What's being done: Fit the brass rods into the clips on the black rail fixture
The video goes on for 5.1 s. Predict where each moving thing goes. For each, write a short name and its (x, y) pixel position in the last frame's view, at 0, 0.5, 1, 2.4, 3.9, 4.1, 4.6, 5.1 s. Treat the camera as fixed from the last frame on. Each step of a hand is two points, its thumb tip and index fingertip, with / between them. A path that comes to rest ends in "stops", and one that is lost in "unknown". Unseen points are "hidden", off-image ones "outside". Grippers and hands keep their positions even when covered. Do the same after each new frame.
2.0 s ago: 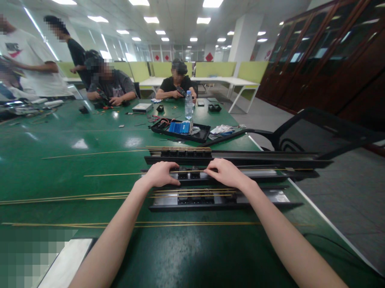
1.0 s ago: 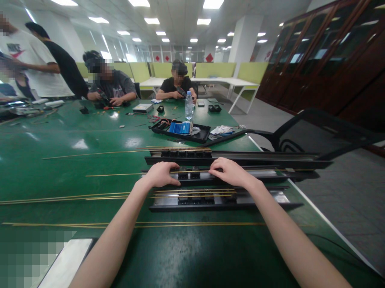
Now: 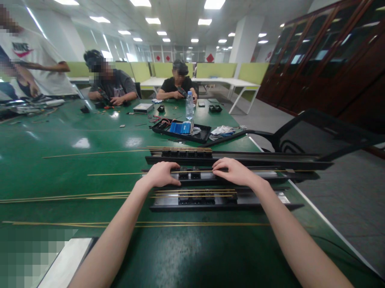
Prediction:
right hand: (214, 172)/(212, 174) (198, 170)/(202, 175) (198, 171)/(202, 175) (197, 171)/(202, 175) (199, 171)/(203, 173) stops

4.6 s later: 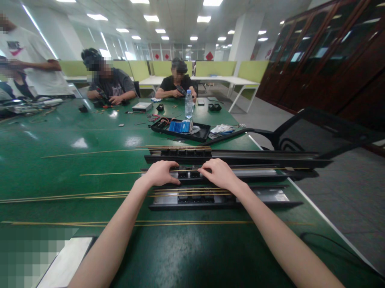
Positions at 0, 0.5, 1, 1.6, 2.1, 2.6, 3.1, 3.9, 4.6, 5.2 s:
right hand: (199, 169)/(202, 173) (200, 170)/(203, 172) (202, 170)/(204, 173) (204, 169)/(207, 173) (205, 170)/(208, 173) (207, 170)/(210, 174) (208, 170)/(210, 174) (212, 169)/(212, 173) (197, 169)/(200, 173) (197, 170)/(201, 174)

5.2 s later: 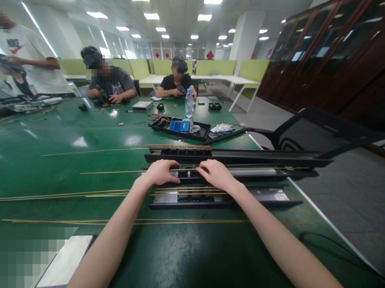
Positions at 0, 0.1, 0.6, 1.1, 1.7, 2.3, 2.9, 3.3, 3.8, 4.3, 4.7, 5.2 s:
right hand: (197, 169)/(201, 173) (197, 169)/(201, 173) (197, 168)/(201, 172) (197, 169)/(201, 173) (197, 169)/(201, 173) (197, 169)/(200, 172) (199, 169)/(201, 172) (201, 168)/(203, 172) (202, 168)/(204, 173) (203, 169)/(206, 173) (204, 169)/(207, 172) (206, 169)/(208, 172)

